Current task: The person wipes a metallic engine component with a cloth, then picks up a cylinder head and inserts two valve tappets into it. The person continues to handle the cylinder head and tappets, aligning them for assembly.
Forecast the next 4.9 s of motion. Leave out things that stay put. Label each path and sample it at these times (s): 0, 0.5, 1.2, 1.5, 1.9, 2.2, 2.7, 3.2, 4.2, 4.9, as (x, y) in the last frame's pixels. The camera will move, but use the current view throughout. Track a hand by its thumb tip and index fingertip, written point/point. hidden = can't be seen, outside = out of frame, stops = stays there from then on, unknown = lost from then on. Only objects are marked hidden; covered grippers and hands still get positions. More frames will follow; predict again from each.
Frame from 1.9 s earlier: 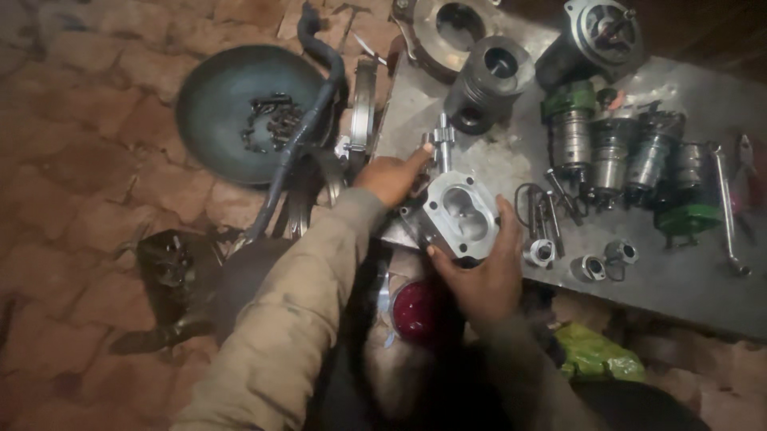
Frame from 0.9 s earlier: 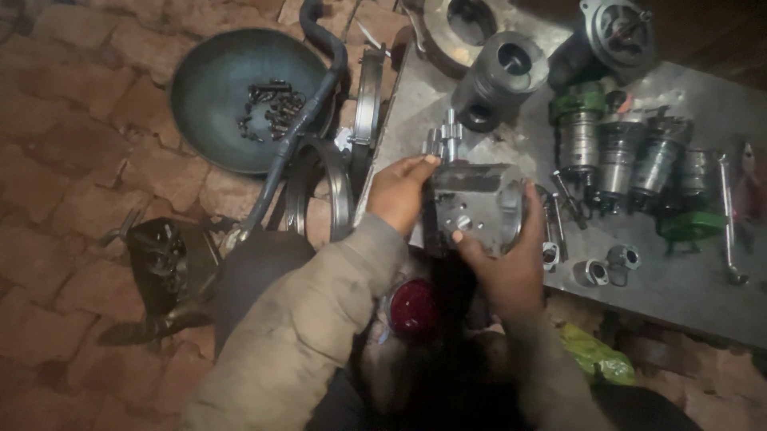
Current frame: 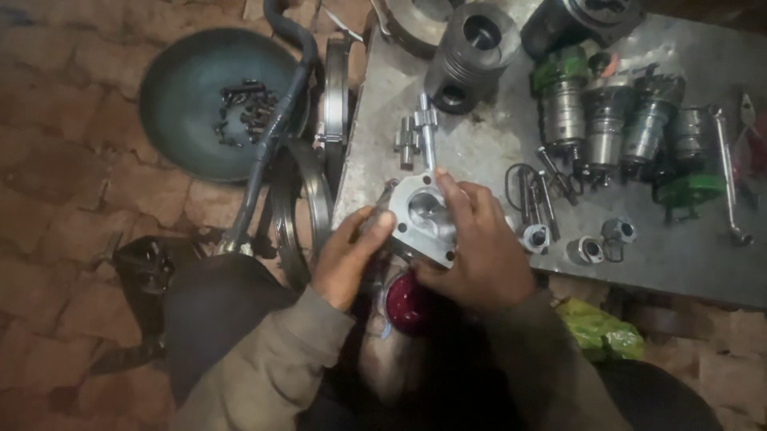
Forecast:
silver metal pump housing (cylinder head): (422, 221) (411, 245) (425, 253) (425, 249) (424, 247) (413, 245) (405, 242) (400, 245) (401, 241) (409, 243)
long steel gear shaft: (427, 125) (427, 125) (422, 136) (450, 132) (490, 187) (416, 245) (418, 239) (404, 243) (410, 236) (421, 238)
left hand: (383, 218)/(380, 209) (385, 265)/(371, 235) (391, 265)/(363, 228) (390, 261)/(359, 227) (391, 256)/(360, 228) (391, 255)/(360, 227) (391, 256)/(363, 230) (390, 255)/(365, 231) (389, 254)/(370, 229) (401, 254)/(376, 225)
right hand: (420, 265)/(442, 170) (413, 301)/(424, 199) (422, 158)/(416, 98) (439, 151)/(451, 94) (471, 203)/(518, 134) (413, 259)/(424, 217) (410, 265)/(425, 219) (404, 267)/(411, 223) (415, 261)/(410, 223) (433, 261)/(434, 232)

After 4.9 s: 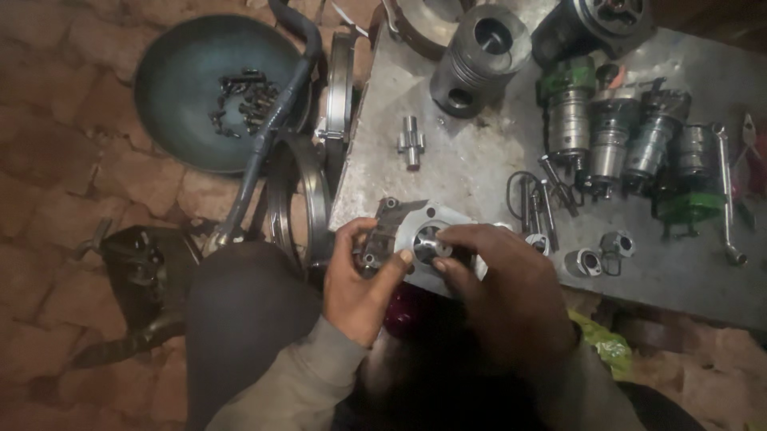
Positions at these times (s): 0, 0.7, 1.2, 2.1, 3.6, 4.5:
silver metal pump housing (cylinder head): (413, 245) (414, 240) (403, 233) (417, 226) stops
long steel gear shaft: (433, 244) (407, 220) stops
short steel gear shaft: (411, 142) (411, 142) (425, 144) (517, 215) (394, 245) (410, 264)
left hand: (405, 256)/(380, 225) (376, 241)/(357, 220) (365, 237)/(349, 219) (410, 253)/(382, 208) (396, 277)/(398, 223) (400, 293)/(418, 238)
right hand: (440, 267)/(443, 237) (452, 151)/(448, 119) (435, 157)/(422, 131) (505, 250)/(519, 179) (478, 275)/(460, 257) (424, 287)/(440, 186)

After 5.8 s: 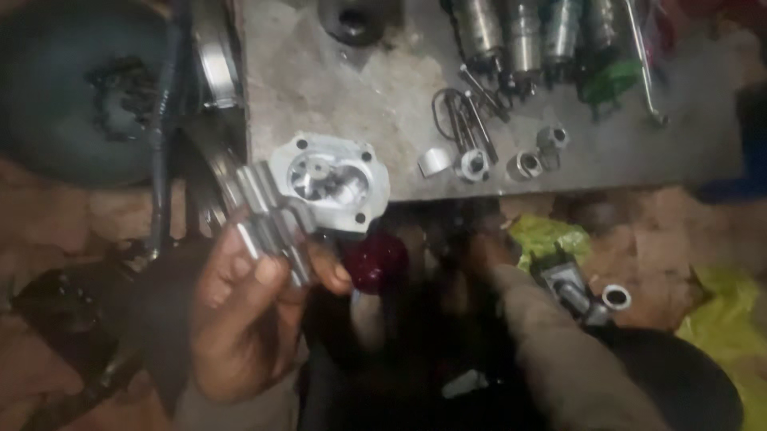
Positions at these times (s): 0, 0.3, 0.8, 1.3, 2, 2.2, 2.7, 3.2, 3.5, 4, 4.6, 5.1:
short steel gear shaft: (276, 225) (218, 222) (223, 219) (262, 233) (288, 216) (290, 219) (300, 225) (310, 231) (289, 231) (283, 234) (286, 233) (280, 231)
left hand: (270, 262)/(291, 214) (229, 253)/(236, 208) (232, 245)/(227, 211) (266, 260)/(250, 210) (269, 245)/(310, 208) (266, 245)/(319, 212) (274, 248)/(331, 216) (274, 247)/(338, 237) (253, 243)/(328, 237) (249, 250)/(316, 254) (253, 248)/(319, 250) (248, 244)/(312, 247)
right hand: (461, 258)/(454, 238) (454, 264)/(448, 245) (366, 285)/(356, 266) (354, 278)/(346, 262) (386, 303)/(374, 271) (412, 276)/(376, 231) (382, 257)/(339, 224) (376, 262)/(342, 237) (396, 277)/(387, 266) (376, 289)/(372, 269) (369, 281)/(374, 255) (380, 303)/(379, 285)

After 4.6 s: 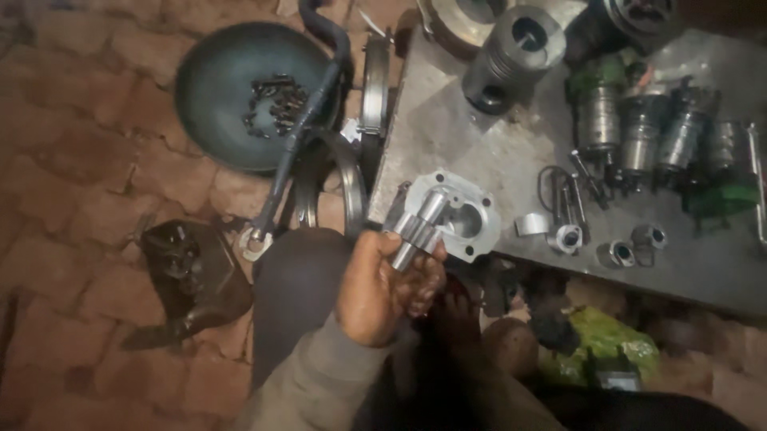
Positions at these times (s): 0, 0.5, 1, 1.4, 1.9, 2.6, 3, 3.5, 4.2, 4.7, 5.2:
short steel gear shaft: (418, 231) (415, 228) (434, 239) (440, 241) (442, 241) (433, 236) (434, 244) (445, 242) (473, 256) (478, 262) (462, 252)
left hand: (389, 234)/(439, 254) (387, 230)/(435, 249) (405, 241)/(441, 272) (411, 242)/(452, 262) (413, 239)/(456, 257) (401, 237)/(442, 264) (403, 245)/(451, 261) (431, 255)/(454, 254) (460, 269)/(476, 280) (467, 273)/(477, 287) (475, 286)/(473, 258)
right hand: (423, 310)/(435, 287) (437, 331)/(440, 314) (438, 324)/(455, 256) (448, 310)/(489, 251) (447, 321)/(475, 261) (419, 299)/(428, 285) (407, 292)/(415, 272) (471, 324)/(487, 283) (490, 387)/(502, 281) (520, 339)/(544, 259) (425, 299)/(426, 275)

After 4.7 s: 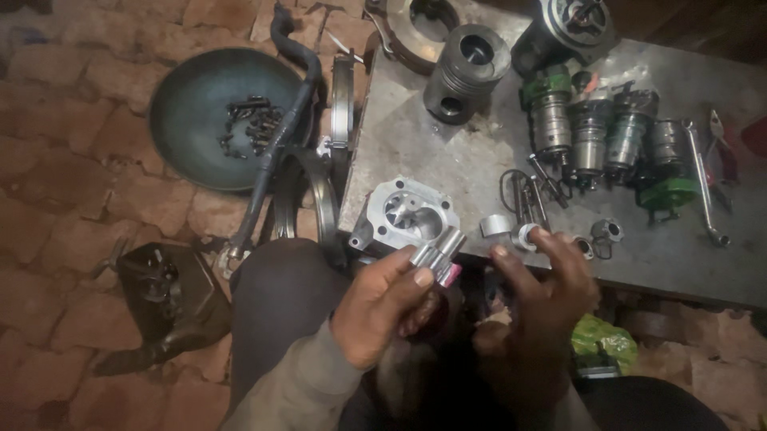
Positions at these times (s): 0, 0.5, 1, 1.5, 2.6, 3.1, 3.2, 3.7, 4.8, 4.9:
short steel gear shaft: (436, 260) (422, 251) (430, 254) (434, 244) (430, 242) (424, 243) (422, 247) (417, 238) (433, 250) (434, 247)
left hand: (426, 270)/(438, 284) (435, 282)/(432, 257) (432, 284)/(425, 255) (420, 270)/(429, 236) (422, 270)/(424, 222) (416, 272)/(417, 224) (415, 270)/(417, 223) (405, 258)/(412, 222) (420, 262)/(427, 232) (420, 262)/(427, 232)
right hand: (473, 326)/(494, 251) (402, 307)/(401, 283) (430, 268)/(416, 257) (460, 305)/(473, 276) (425, 335)/(414, 304) (401, 327)/(408, 300) (403, 332)/(410, 311) (450, 322)/(467, 271) (430, 327)/(455, 265) (434, 322)/(460, 260)

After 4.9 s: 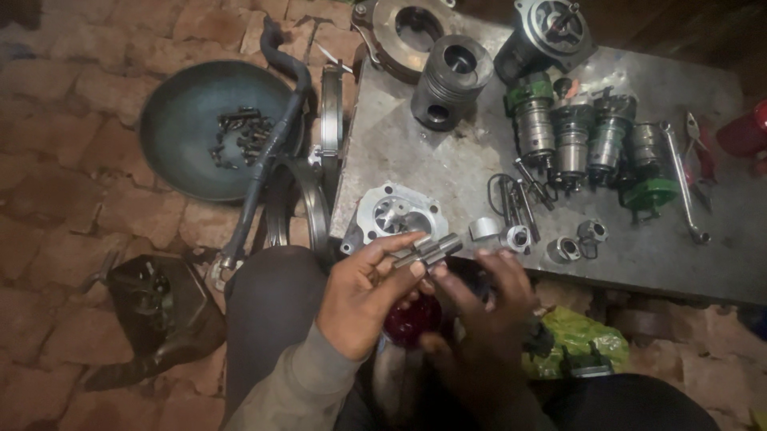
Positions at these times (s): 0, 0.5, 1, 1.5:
right hand: (431, 327)/(455, 265) (458, 297)/(463, 271) (393, 330)/(396, 315) (385, 306)/(392, 289)

